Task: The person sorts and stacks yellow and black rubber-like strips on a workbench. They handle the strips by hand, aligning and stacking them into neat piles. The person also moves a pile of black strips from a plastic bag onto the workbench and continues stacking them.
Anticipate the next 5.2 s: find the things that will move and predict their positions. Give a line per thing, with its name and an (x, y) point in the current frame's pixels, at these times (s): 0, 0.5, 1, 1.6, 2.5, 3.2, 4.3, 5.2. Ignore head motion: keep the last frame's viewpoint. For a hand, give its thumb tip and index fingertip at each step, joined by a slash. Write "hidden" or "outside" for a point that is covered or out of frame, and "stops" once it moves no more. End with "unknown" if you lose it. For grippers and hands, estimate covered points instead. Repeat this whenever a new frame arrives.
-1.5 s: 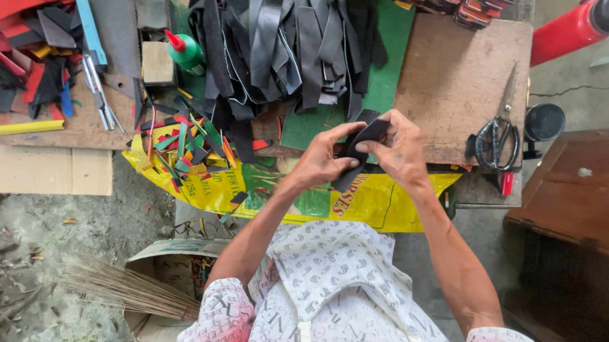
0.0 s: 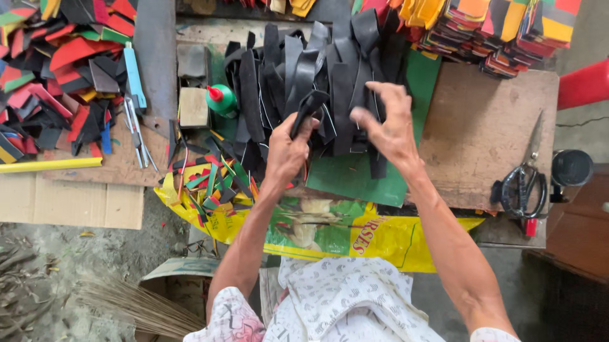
stack of black strips: (304, 116) (301, 127) (338, 150) (298, 130) (303, 133) (337, 135) (367, 146) (360, 141)
black rubber strip: hidden (394, 84) (349, 145) hidden hidden hidden hidden hidden
left hand: (312, 119)/(315, 118) (307, 114)/(318, 128) (353, 156)/(357, 163) (313, 127)/(315, 123) (322, 139)/(321, 134) (359, 146)/(360, 144) (378, 178)/(373, 159) (367, 176)/(359, 151)
right hand: (358, 111)/(375, 82) (402, 102)/(413, 86) (352, 132)/(360, 111) (345, 132)/(362, 107) (338, 116)/(355, 87) (395, 106)/(400, 95) (390, 142)/(391, 135) (351, 144)/(368, 102)

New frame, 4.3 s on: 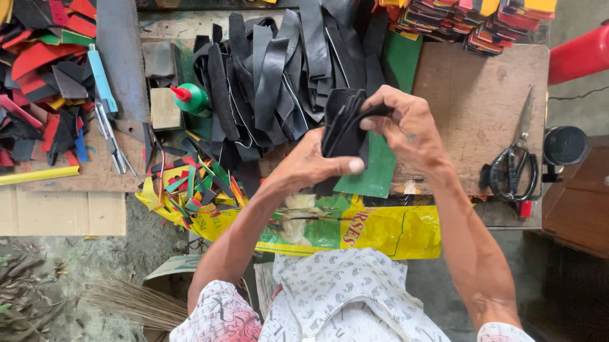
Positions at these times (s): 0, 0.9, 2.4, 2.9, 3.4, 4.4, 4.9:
stack of black strips: (343, 131) (336, 127) (335, 139) (283, 126) (311, 128) (317, 21) (309, 40)
loose bunch of black strips: hidden hidden hidden hidden hidden (342, 81) (368, 84)
left hand: (356, 164)/(351, 144) (347, 162)/(338, 136) (348, 156)/(344, 160) (304, 131)/(305, 138) (332, 151)/(328, 142) (311, 49)/(308, 55) (317, 70)/(311, 78)
right hand: (367, 125)/(366, 117) (324, 131)/(338, 84) (352, 132)/(361, 92) (391, 97)/(400, 87) (351, 100)/(360, 91) (328, 53)/(358, 47) (369, 95)/(370, 71)

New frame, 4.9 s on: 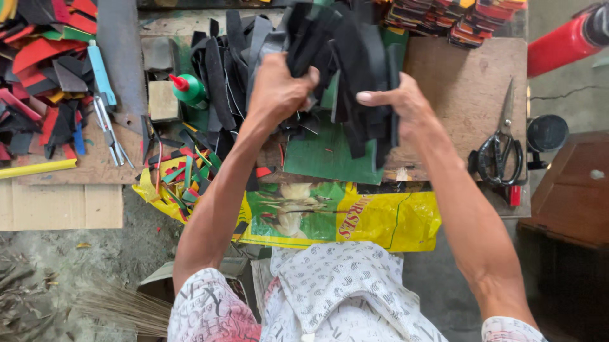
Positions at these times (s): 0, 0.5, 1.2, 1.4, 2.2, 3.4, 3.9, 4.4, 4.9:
stack of black strips: (306, 46) (357, 63) (339, 71) (369, 145) (369, 162) (369, 153) (363, 146) (370, 153) (368, 155)
loose bunch of black strips: (366, 90) (460, 115) (422, 116) (443, 113) stops
left hand: (315, 75)/(308, 83) (367, 117)/(367, 86) (319, 100)/(322, 75) (341, 145)/(353, 126) (356, 160)/(367, 150) (353, 157)/(358, 143) (350, 154)/(362, 136) (349, 155)/(367, 139) (344, 159)/(368, 140)
right hand: (366, 100)/(367, 76) (448, 139)/(450, 108) (421, 134)/(430, 95) (421, 124)/(443, 83) (409, 135)/(412, 124) (394, 157)/(391, 143) (390, 158)/(398, 133) (421, 119)/(435, 98) (428, 106)/(439, 96)

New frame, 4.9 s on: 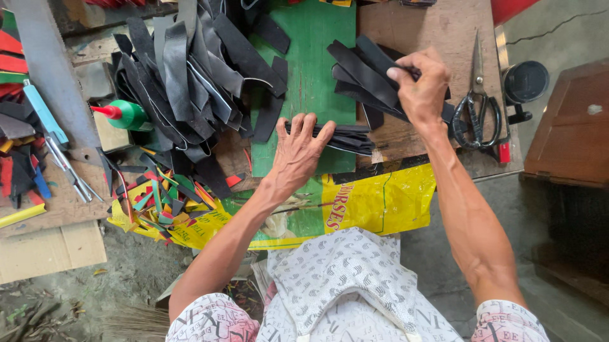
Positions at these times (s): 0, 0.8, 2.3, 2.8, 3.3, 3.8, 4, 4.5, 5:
black rubber strip: hidden (376, 73) (389, 69) (376, 89) (368, 103) hidden hidden hidden hidden
black rubber strip: hidden hidden hidden hidden (376, 89) (376, 89) (374, 93) (340, 124) hidden
left hand: (312, 146)/(331, 123) (322, 139)/(332, 120) (330, 144)/(349, 117) (327, 143)/(352, 123) (325, 143)/(350, 125) (327, 151)/(349, 119) (326, 152)/(351, 125) (320, 145)/(349, 126) (323, 153)/(314, 98)
right hand: (389, 74)/(397, 62) (356, 119)/(345, 112) (404, 96)/(407, 75) (388, 107)/(391, 90) (387, 111)/(389, 100) (387, 108)/(390, 88) (393, 110)/(398, 92) (366, 125)/(349, 114) (338, 153)/(350, 112)

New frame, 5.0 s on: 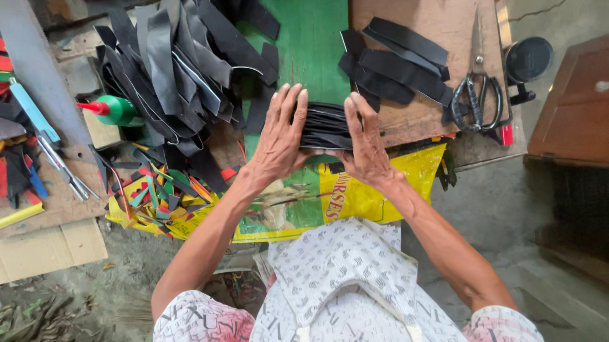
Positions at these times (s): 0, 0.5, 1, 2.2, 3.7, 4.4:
stack of black strips: (324, 126) (327, 130) (326, 122) (325, 126) (321, 117) (314, 119)
left hand: (318, 151)/(306, 95) (313, 152)/(319, 108) (307, 142)/(310, 103) (304, 151)/(314, 134) (295, 152)/(300, 136) (295, 152)/(298, 135)
right hand: (334, 150)/(343, 109) (345, 136)/(342, 129) (340, 155)/(356, 109) (354, 125)/(354, 119) (332, 126)/(335, 124) (329, 128)/(329, 122)

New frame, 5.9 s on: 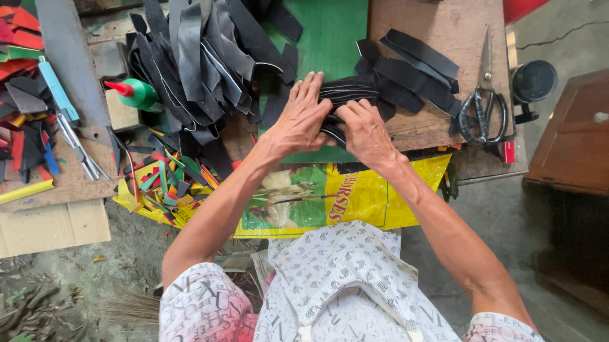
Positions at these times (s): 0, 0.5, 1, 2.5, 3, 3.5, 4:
stack of black strips: (338, 106) (337, 114) (332, 127) (347, 134) (350, 129) (348, 130) (345, 132)
black rubber strip: (417, 84) (417, 84) (417, 84) (417, 84) (417, 84) (420, 62) (391, 78)
left hand: (330, 142)/(325, 112) (324, 140)/(323, 118) (324, 149)/(324, 103) (335, 146)/(345, 113) stops
right hand: (344, 128)/(340, 118) (341, 153)/(341, 95) (338, 150)/(344, 104) (426, 84)/(427, 71) (381, 100)/(374, 91) (424, 77)/(429, 62) (394, 92)/(395, 71)

